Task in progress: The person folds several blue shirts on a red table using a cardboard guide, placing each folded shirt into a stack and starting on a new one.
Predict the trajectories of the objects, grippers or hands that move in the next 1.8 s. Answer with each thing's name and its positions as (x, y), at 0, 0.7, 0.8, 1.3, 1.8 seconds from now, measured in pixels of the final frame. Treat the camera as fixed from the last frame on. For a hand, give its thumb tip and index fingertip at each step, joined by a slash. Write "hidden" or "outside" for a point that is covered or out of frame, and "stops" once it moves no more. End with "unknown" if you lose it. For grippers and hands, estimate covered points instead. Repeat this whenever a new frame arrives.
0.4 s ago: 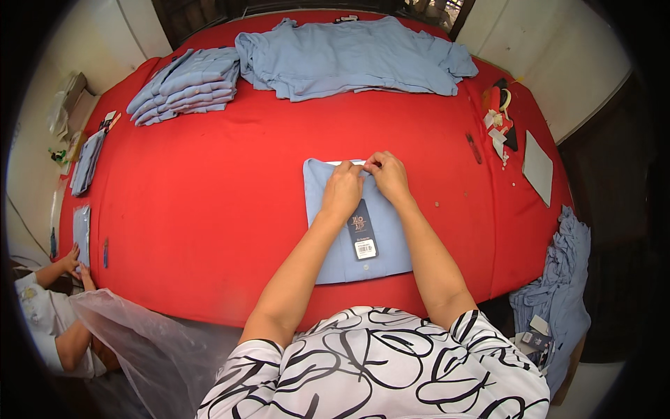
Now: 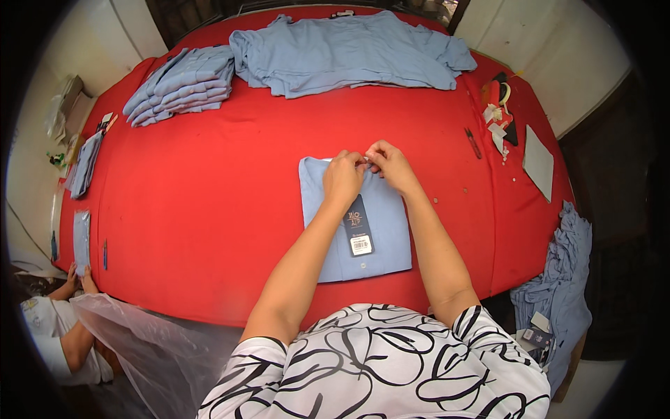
small dark thread snips: (472, 142) (405, 137) (380, 156) (366, 164) (461, 131)
left hand: (362, 166)/(358, 161) (352, 157)/(349, 158) (357, 154)/(355, 156) (358, 153)/(355, 157) (267, 313)/(254, 315)
right hand: (371, 151)/(372, 154) (408, 138)/(404, 138) (377, 163)/(382, 157) (367, 168)/(373, 168) (458, 134)/(469, 127)

